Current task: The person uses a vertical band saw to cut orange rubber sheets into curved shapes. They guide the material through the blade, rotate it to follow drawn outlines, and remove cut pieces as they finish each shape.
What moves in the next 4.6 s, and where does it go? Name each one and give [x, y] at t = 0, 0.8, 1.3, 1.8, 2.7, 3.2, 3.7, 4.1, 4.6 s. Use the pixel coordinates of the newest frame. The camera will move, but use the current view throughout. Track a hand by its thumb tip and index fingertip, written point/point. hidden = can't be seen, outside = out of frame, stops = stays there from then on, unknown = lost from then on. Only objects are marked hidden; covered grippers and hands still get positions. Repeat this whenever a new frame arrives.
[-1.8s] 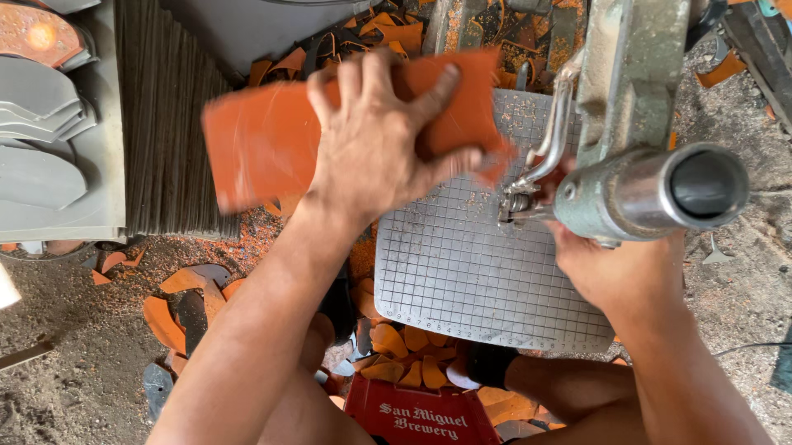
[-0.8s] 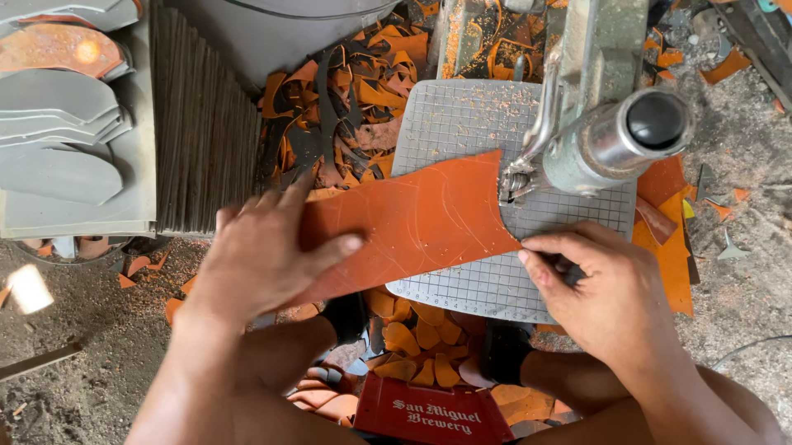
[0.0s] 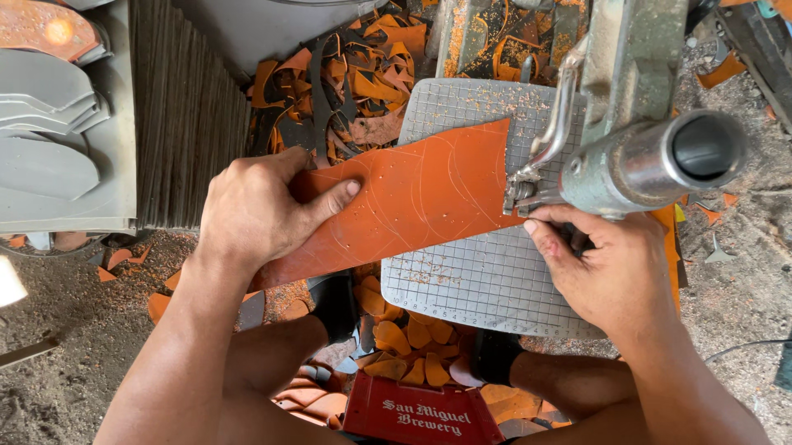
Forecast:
long orange rubber sheet: [386, 206] [395, 253] [416, 282] [437, 305] [617, 323] [610, 314] [602, 315] [613, 302] [618, 278]
left hand: [356, 190]/[306, 181] [360, 276]/[340, 282] [385, 309]/[384, 310] [416, 328]/[419, 304] [457, 330]/[466, 268] [457, 301]/[467, 262] [450, 290]/[467, 254] [460, 291]/[471, 250] [472, 287]/[476, 242]
right hand: [530, 226]/[538, 210] [550, 199]/[564, 190] [558, 192]/[561, 173] [564, 191]/[563, 181] [534, 354]/[563, 256] [522, 345]/[560, 253] [517, 344]/[558, 252] [531, 331]/[558, 237] [538, 319]/[558, 223]

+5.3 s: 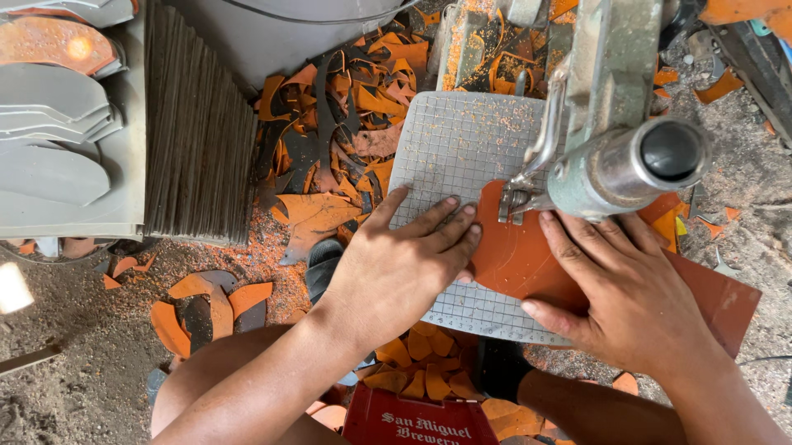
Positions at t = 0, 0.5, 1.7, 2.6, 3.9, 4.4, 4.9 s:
long orange rubber sheet: [606, 272] [612, 249] [608, 200] [582, 154] [527, 112] [518, 98] [478, 95]
left hand: [463, 279]/[470, 232] [464, 267]/[470, 224] [482, 251]/[473, 205] [493, 244]/[467, 203] [444, 229]/[456, 198] [470, 240]/[466, 205] [488, 249]/[478, 184]
right hand: [528, 307]/[554, 216] [537, 293]/[556, 209] [556, 259]/[582, 208] [592, 196]/[615, 152] [572, 135]/[586, 110] [559, 123]/[574, 100] [549, 225]/[563, 204]

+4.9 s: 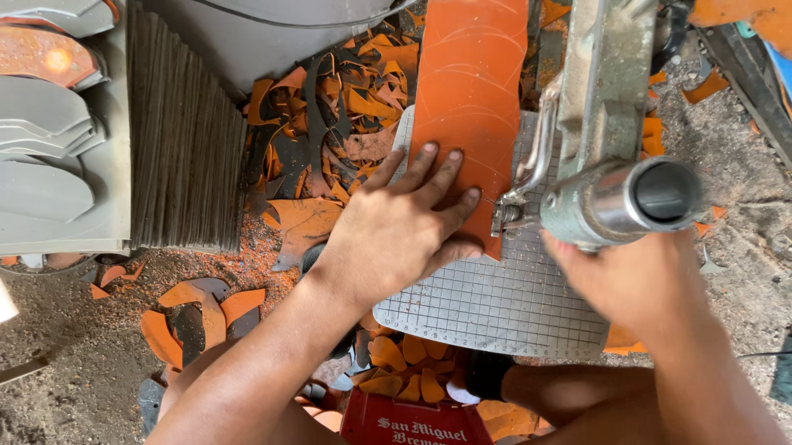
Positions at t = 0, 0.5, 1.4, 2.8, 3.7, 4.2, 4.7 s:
long orange rubber sheet: [468, 105] [428, 135] [427, 132] [420, 119] [415, 112] [414, 106] [471, 68]
left hand: [480, 259]/[469, 194] [476, 273]/[462, 220] [489, 267]/[467, 221] [487, 241]/[463, 195] [478, 234]/[461, 191] [480, 228]/[462, 185] [460, 214]/[482, 180]
right hand: [540, 234]/[554, 213] [513, 284]/[515, 260] [524, 270]/[527, 251] [524, 249]/[531, 230] [524, 249]/[539, 228] [532, 242]/[550, 219] [546, 178]/[537, 93]

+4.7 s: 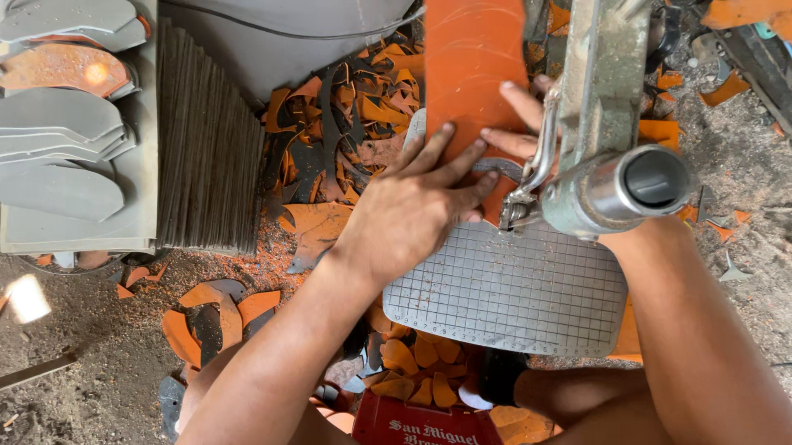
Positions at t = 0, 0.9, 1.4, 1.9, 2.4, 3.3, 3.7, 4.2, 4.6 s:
long orange rubber sheet: [476, 68] [614, 283] [639, 279] [633, 236] [636, 227] [625, 259] [629, 277] [614, 302] [613, 319]
small curved orange rubber piece: [493, 198] [479, 343] hidden hidden hidden hidden hidden hidden hidden
left hand: [466, 210]/[487, 177] [495, 307]/[498, 243] [498, 326]/[495, 263] [501, 370]/[488, 291] [501, 319]/[489, 244] [503, 301]/[489, 228] [502, 290]/[490, 221] [501, 282]/[493, 213] [503, 276]/[495, 208]
right hand: [550, 173]/[541, 91] [555, 303]/[560, 226] [553, 308]/[561, 237] [545, 285]/[565, 218] [546, 268]/[579, 222] [527, 263]/[559, 216] [542, 282]/[565, 214] [530, 271]/[572, 222] [524, 265]/[576, 218]

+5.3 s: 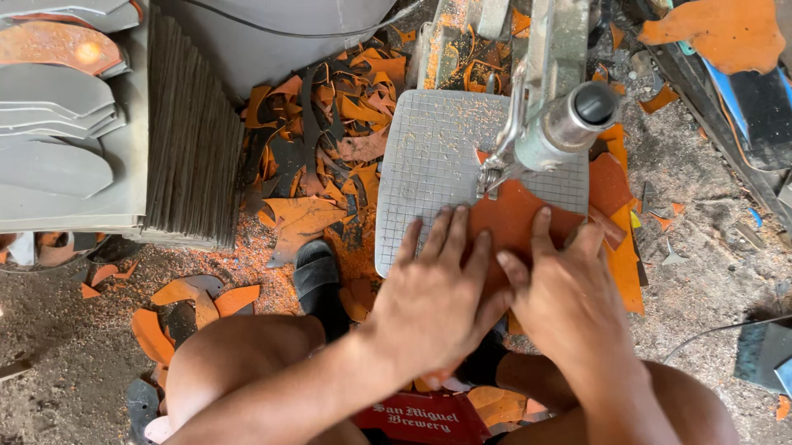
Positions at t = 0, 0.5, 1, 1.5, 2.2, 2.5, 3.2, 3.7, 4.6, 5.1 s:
long orange rubber sheet: [495, 266] [446, 269] [448, 259] [444, 253] [445, 239] [445, 234] [446, 214] [444, 198] [439, 165] [444, 141]
left hand: [495, 298]/[471, 228] [476, 327]/[474, 247] [479, 316]/[470, 245] [475, 306]/[471, 236] [481, 280]/[472, 209] [484, 274]/[470, 200] [489, 251]/[463, 172] [485, 246]/[458, 151] [479, 220]/[474, 143] [470, 206]/[468, 139]
right hand: [502, 264]/[545, 224] [536, 291]/[528, 249] [532, 287]/[525, 244] [532, 279]/[523, 241] [532, 261]/[521, 227] [531, 256]/[523, 220] [521, 247]/[520, 207] [510, 235]/[517, 196] [503, 220]/[517, 186] [513, 221]/[517, 186]

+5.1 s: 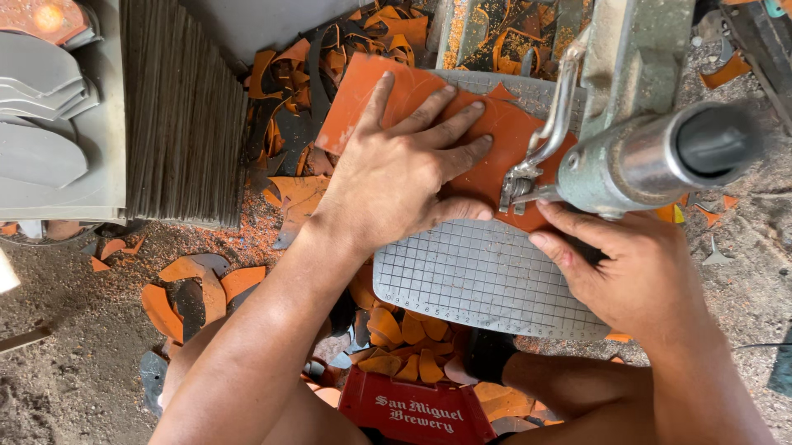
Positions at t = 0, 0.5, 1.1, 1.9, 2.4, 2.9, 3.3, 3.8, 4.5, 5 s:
long orange rubber sheet: [455, 142] [472, 124] [503, 95] [536, 104] [552, 109] [560, 99] [563, 90] [561, 85] [557, 77] [545, 55]
left hand: [484, 226]/[485, 141] [483, 204]/[484, 124] [491, 176]/[492, 96] [479, 181]/[465, 135] [491, 256]/[491, 246] [493, 241]/[492, 236] [497, 229]/[490, 222] [491, 223]/[492, 211] [465, 228]/[485, 210] [460, 158]/[501, 110]
right hand: [535, 245]/[543, 203] [563, 241]/[550, 207] [560, 244]/[558, 213] [534, 262]/[564, 201] [524, 257]/[548, 215] [528, 244]/[550, 208] [530, 233]/[548, 204] [531, 225]/[541, 192] [531, 221]/[554, 169] [540, 216]/[554, 186]

